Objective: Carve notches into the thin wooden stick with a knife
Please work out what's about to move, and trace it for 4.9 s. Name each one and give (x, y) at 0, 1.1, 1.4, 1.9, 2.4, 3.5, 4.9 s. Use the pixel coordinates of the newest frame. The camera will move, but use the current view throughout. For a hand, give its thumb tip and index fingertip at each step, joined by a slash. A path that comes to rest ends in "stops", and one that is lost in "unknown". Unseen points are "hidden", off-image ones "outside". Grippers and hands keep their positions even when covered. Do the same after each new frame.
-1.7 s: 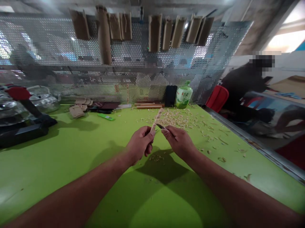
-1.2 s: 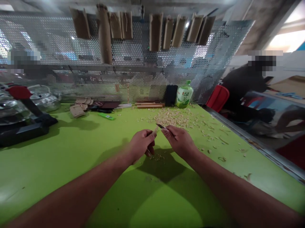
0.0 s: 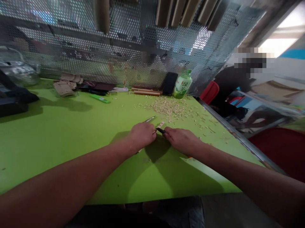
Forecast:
thin notched wooden stick: (159, 127) (158, 127) (158, 127) (159, 126) (159, 127) (159, 106) hidden
black and orange utility knife: (164, 132) (163, 131) (162, 130) (162, 129) (163, 132) (159, 119) (160, 121)
left hand: (155, 132)/(151, 137) (155, 134)/(151, 137) (152, 135)/(150, 136) (152, 134)/(150, 136) (155, 133)/(152, 135) (155, 114)/(154, 116) unknown
right hand: (165, 134)/(166, 135) (165, 134)/(165, 137) (165, 132)/(165, 137) (164, 133)/(166, 138) (163, 134)/(164, 139) (159, 120)/(160, 127) (158, 121)/(160, 127)

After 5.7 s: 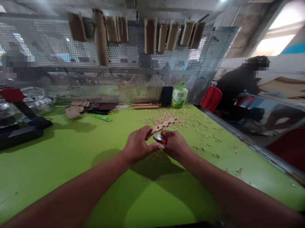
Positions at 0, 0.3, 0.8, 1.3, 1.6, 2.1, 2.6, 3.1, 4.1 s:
thin notched wooden stick: (162, 126) (161, 126) (161, 124) (153, 122) (157, 121) (160, 122) (161, 123) (157, 119) (155, 120)
black and orange utility knife: (162, 139) (162, 138) (161, 137) (164, 135) (164, 135) (163, 137) (163, 137) (163, 130) (165, 130)
left hand: (161, 140)/(151, 138) (161, 137)/(150, 139) (160, 136)/(151, 135) (157, 133)/(148, 138) (155, 132)/(152, 136) (156, 133)/(154, 137) (154, 133)/(152, 136) (155, 131)/(156, 135) (155, 130)/(156, 133)
right hand: (159, 142)/(163, 145) (161, 142)/(162, 145) (161, 141)/(161, 144) (161, 135)/(164, 139) (159, 135)/(163, 140) (160, 138)/(161, 141) (162, 138)/(161, 140) (162, 130)/(164, 133) (156, 130)/(164, 136)

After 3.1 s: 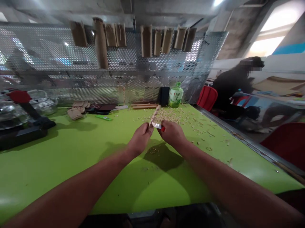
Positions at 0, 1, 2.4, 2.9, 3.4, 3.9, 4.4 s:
right hand: (160, 127)/(162, 130) (153, 127)/(162, 132) (153, 125)/(162, 132) (156, 127)/(161, 133) (152, 135)/(162, 138) (155, 128)/(163, 134) (155, 128)/(163, 134)

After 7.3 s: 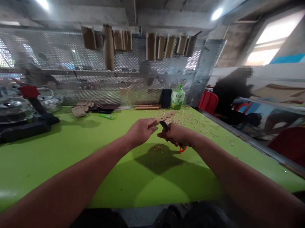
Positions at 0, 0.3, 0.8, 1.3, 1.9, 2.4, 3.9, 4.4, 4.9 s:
thin notched wooden stick: (162, 120) (163, 118) (155, 112) (159, 110) (161, 110) (161, 111) (163, 111) stops
black and orange utility knife: (167, 128) (168, 129) (181, 123) (170, 117) (163, 124) stops
left hand: (157, 127)/(157, 127) (156, 127)/(157, 125) (155, 124)/(155, 124) (157, 122)/(158, 118) (159, 122)/(161, 118) (159, 123)/(162, 119) (158, 121)/(160, 118) stops
right hand: (157, 137)/(168, 138) (156, 140)/(170, 139) (169, 119)/(177, 123) (170, 118)/(169, 126) (159, 126)/(166, 131) (158, 125)/(162, 130) stops

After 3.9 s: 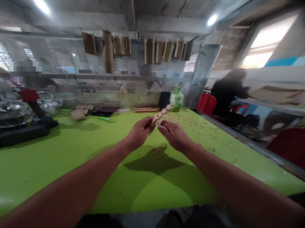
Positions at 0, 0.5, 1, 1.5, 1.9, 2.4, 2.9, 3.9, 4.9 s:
thin notched wooden stick: (162, 114) (162, 115) (163, 115) (163, 115) (160, 112) (155, 113) (158, 114) stops
left hand: (157, 124)/(159, 121) (157, 124)/(159, 121) (156, 124)/(158, 122) (162, 126)/(157, 123) (158, 123)/(158, 126) (156, 124)/(155, 129) (158, 125)/(156, 130) stops

